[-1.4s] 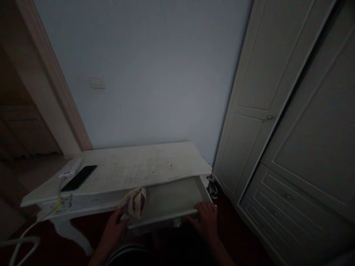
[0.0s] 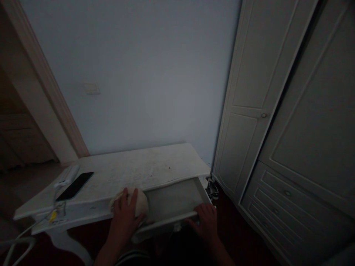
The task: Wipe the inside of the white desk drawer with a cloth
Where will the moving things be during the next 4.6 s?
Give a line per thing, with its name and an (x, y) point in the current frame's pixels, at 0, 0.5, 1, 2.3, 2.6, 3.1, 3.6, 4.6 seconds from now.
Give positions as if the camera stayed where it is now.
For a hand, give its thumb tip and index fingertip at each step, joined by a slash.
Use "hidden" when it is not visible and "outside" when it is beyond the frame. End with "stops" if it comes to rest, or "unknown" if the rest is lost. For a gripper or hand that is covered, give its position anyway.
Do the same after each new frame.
cream patterned cloth: (133, 202) (135, 203) (134, 202) (139, 206) (140, 208) (138, 209) (174, 212) (182, 210)
left hand: (140, 210)/(136, 191) (142, 228)/(148, 224) (140, 215)/(146, 215) (142, 209)/(140, 206) (139, 201)/(132, 193) (138, 212)/(131, 201) (175, 216)/(172, 199) (182, 210)/(177, 196)

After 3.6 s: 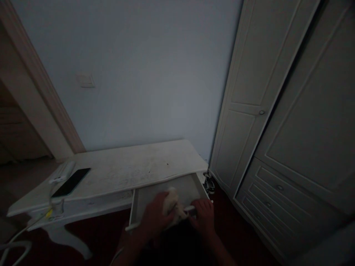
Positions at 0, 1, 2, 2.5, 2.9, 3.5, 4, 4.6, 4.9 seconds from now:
cream patterned cloth: (172, 205) (180, 204) (186, 198) (166, 208) (177, 204) (157, 213) (182, 205) (182, 208) (181, 209)
left hand: (173, 209)/(170, 193) (180, 203)/(175, 190) (185, 205)/(184, 191) (156, 222)/(158, 216) (157, 220)/(155, 217) (154, 221)/(156, 218) (160, 220)/(156, 217) (157, 222)/(157, 218) (158, 222)/(157, 217)
right hand: (187, 210)/(190, 205) (189, 212)/(191, 202) (183, 202)/(183, 189) (161, 219)/(167, 201) (176, 210)/(178, 198) (153, 220)/(159, 205) (180, 209)/(182, 200) (181, 214)/(181, 202) (178, 217)/(180, 202)

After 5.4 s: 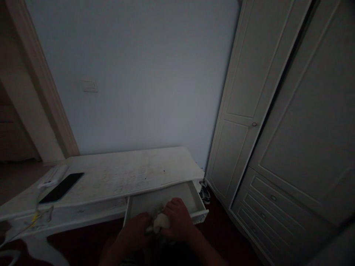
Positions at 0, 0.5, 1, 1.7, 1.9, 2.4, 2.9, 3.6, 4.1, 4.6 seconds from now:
cream patterned cloth: (161, 223) (173, 217) (160, 224) (152, 227) (157, 225) (176, 207) (152, 213) (173, 207) (162, 206) (164, 198)
left hand: (153, 234)/(153, 226) (153, 233)/(155, 214) unknown
right hand: (159, 233)/(163, 217) (170, 221)/(175, 212) (159, 238)/(159, 216) (152, 240)/(153, 210) (158, 239)/(157, 213) (175, 208)/(172, 201) (150, 214)/(145, 210) (177, 212)/(173, 202) (151, 220)/(149, 214) (166, 196)/(166, 190)

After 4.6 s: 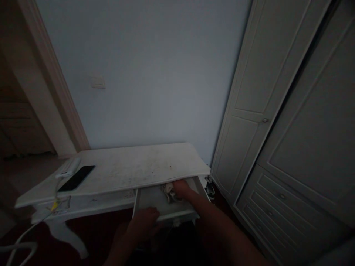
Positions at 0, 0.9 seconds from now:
left hand: (161, 224)/(158, 221) (162, 226)/(165, 218)

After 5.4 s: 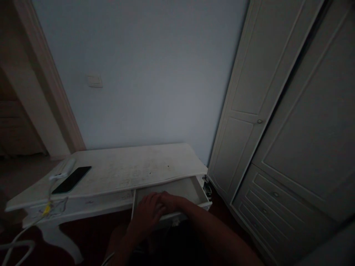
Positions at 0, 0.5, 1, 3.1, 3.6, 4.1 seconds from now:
cream patterned cloth: hidden (171, 206) hidden (165, 202) (175, 201) hidden
left hand: (162, 208)/(161, 195) (158, 206)/(160, 199) (157, 203)/(156, 196) (152, 204)/(154, 201) (152, 205)/(156, 203) (152, 205)/(156, 200)

